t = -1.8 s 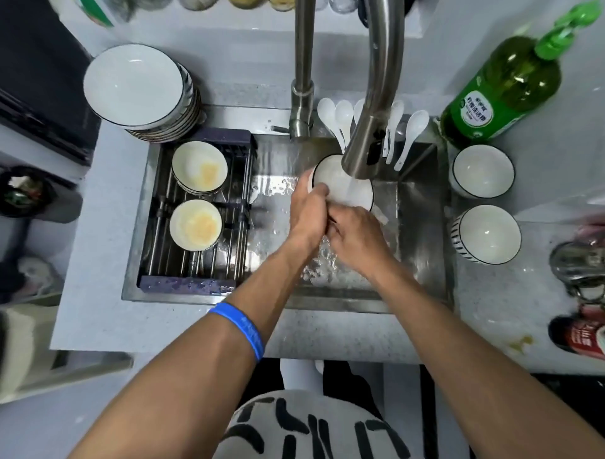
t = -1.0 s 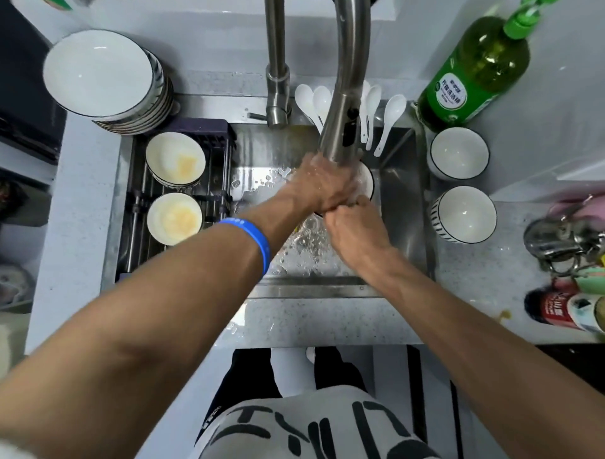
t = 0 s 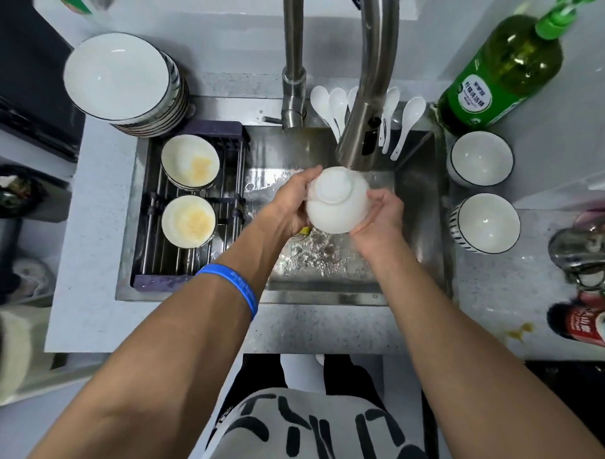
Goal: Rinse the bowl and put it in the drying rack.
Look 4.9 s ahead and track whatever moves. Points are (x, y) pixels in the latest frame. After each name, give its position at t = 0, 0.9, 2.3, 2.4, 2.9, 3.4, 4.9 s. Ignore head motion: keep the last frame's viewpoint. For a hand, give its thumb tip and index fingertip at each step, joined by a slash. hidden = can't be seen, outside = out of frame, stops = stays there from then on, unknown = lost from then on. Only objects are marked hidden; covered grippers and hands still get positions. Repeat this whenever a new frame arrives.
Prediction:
small white bowl with black rim: (337, 200) (334, 182) (347, 168) (354, 167) (361, 190) (338, 176) hidden
left hand: (324, 170)/(330, 180) (318, 205)/(318, 193) (316, 177)/(317, 165) (335, 178)/(333, 159) (369, 155)/(362, 163) (312, 162)/(329, 172) (272, 207)/(279, 198)
right hand: (362, 193)/(354, 187) (356, 205)/(356, 169) (335, 202)/(330, 200) (338, 191)/(330, 190) (367, 183)/(361, 176) (362, 173)/(354, 168) (415, 172)/(423, 168)

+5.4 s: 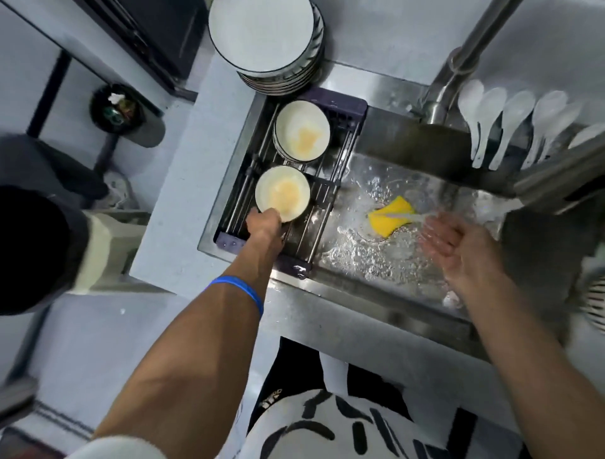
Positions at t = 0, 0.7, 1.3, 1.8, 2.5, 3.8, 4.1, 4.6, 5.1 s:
small white bowl with black rim: (283, 193) (461, 198) (468, 211) (476, 208) (470, 216) (483, 221) (485, 214) (488, 195) (532, 223)
left hand: (275, 220)/(263, 210) (439, 221)/(428, 209) (454, 226)/(438, 217) (458, 219)/(437, 215) (473, 201)/(464, 178) (471, 179)/(478, 198) (467, 200)/(454, 204) (462, 171)/(468, 172) (477, 205)/(490, 213)
right hand: (442, 219)/(433, 217) (488, 258)/(485, 249) (503, 269)/(492, 258) (479, 256)/(484, 233) (478, 218)/(476, 206) (493, 226)/(485, 233) (470, 259)/(459, 251) (460, 239)/(451, 228) (508, 259)/(497, 260)

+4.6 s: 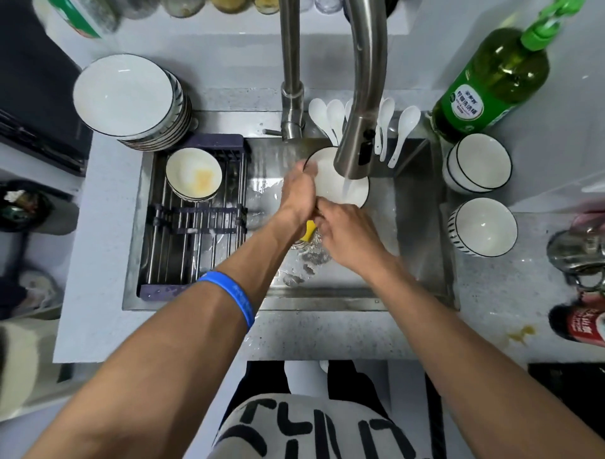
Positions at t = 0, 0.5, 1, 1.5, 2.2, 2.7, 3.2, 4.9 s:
small white bowl with black rim: (337, 179) (370, 189) (352, 199) (332, 184) (333, 193) (345, 220) (348, 183) (355, 201)
left hand: (313, 167)/(321, 167) (340, 189)/(344, 191) (342, 188)/(344, 194) (321, 171)/(323, 175) (324, 186)/(328, 180) (384, 191)/(367, 205) (340, 182)/(341, 181) (348, 169)/(350, 177)
right hand: (329, 218)/(320, 211) (361, 220)/(358, 224) (333, 221)/(323, 209) (315, 213)/(313, 217) (329, 198)/(324, 196) (352, 216)/(352, 203) (333, 199)/(323, 189) (341, 234)/(336, 223)

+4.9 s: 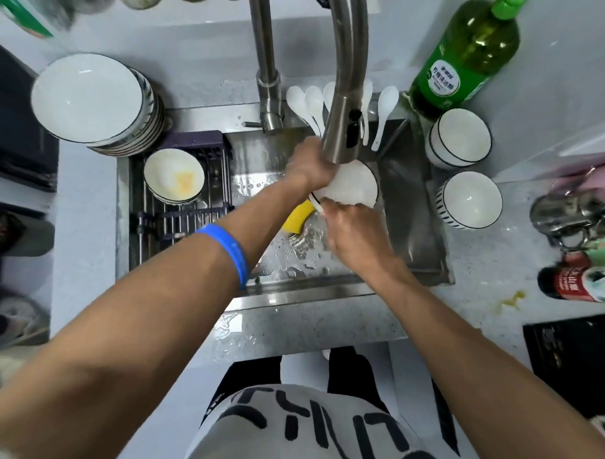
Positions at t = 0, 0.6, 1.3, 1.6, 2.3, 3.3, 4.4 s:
small white bowl with black rim: (345, 187) (328, 181) (325, 188) (318, 195) (330, 177) (497, 110) hidden
left hand: (335, 156)/(338, 164) (325, 168)/(321, 159) (309, 161)/(319, 168) (326, 203)/(323, 189) (317, 176)/(323, 177) (314, 186)/(325, 176) (157, 194)/(149, 185)
right hand: (335, 223)/(328, 212) (333, 177)/(330, 171) (349, 185)/(339, 177) (333, 171)/(319, 187) (330, 216)/(334, 194) (476, 132)/(469, 137) (318, 207)/(317, 203)

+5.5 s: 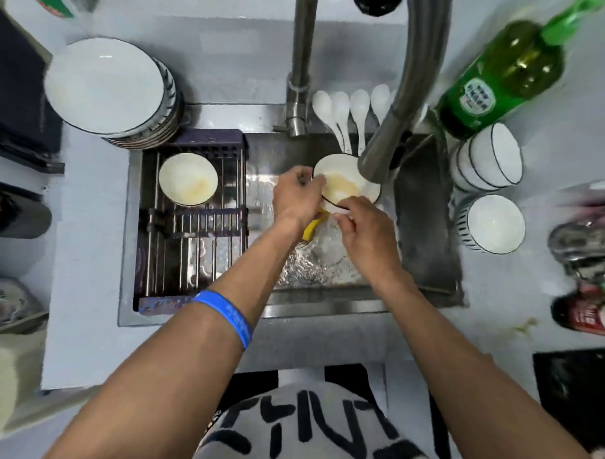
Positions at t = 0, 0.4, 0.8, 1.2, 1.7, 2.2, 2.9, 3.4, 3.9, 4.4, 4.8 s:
small white bowl with black rim: (346, 182) (359, 183) (341, 198) (347, 198) (369, 210) (360, 192) (374, 206) (351, 205) (349, 205) (350, 201) (353, 203)
left hand: (321, 180)/(320, 179) (318, 173)/(326, 184) (299, 192)/(309, 200) (299, 187)/(314, 197) (330, 174)/(351, 193) (337, 192)/(337, 187) (360, 195)/(355, 192) (330, 194)/(335, 185) (352, 180)/(348, 188) (301, 202)/(315, 208) (310, 209)/(320, 210)
right hand: (339, 216)/(339, 210) (349, 209)/(349, 202) (346, 205)/(342, 208) (357, 196)/(357, 199) (377, 218)/(370, 218) (352, 231)/(350, 225) (378, 240)/(377, 253) (340, 234)/(333, 229) (331, 229)/(330, 235) (351, 234)/(342, 229) (357, 231)/(348, 229)

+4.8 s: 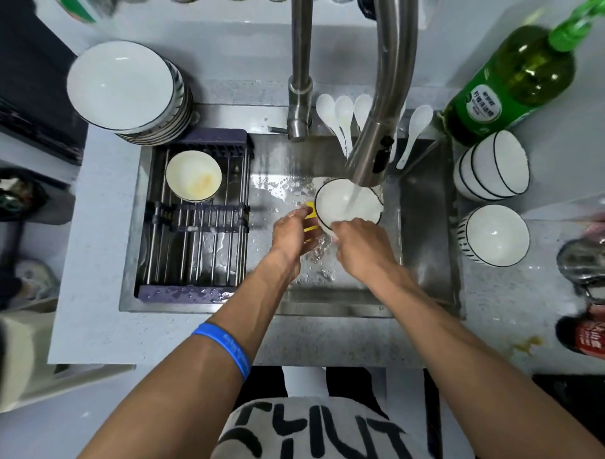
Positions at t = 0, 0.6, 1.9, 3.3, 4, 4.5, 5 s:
small white bowl with black rim: (348, 206) (341, 208) (345, 191) (362, 202) (350, 198) (346, 205) (342, 227)
left hand: (308, 211)/(319, 212) (319, 212)/(324, 196) (338, 179)/(339, 188) (340, 209)/(350, 204) (298, 194)/(315, 193) (300, 225)/(309, 218) (294, 235)/(305, 228)
right hand: (353, 236)/(345, 232) (337, 206)/(339, 200) (336, 221)/(328, 204) (376, 232)/(376, 236) (355, 248)/(349, 245) (341, 225)/(340, 220) (340, 225)/(341, 215)

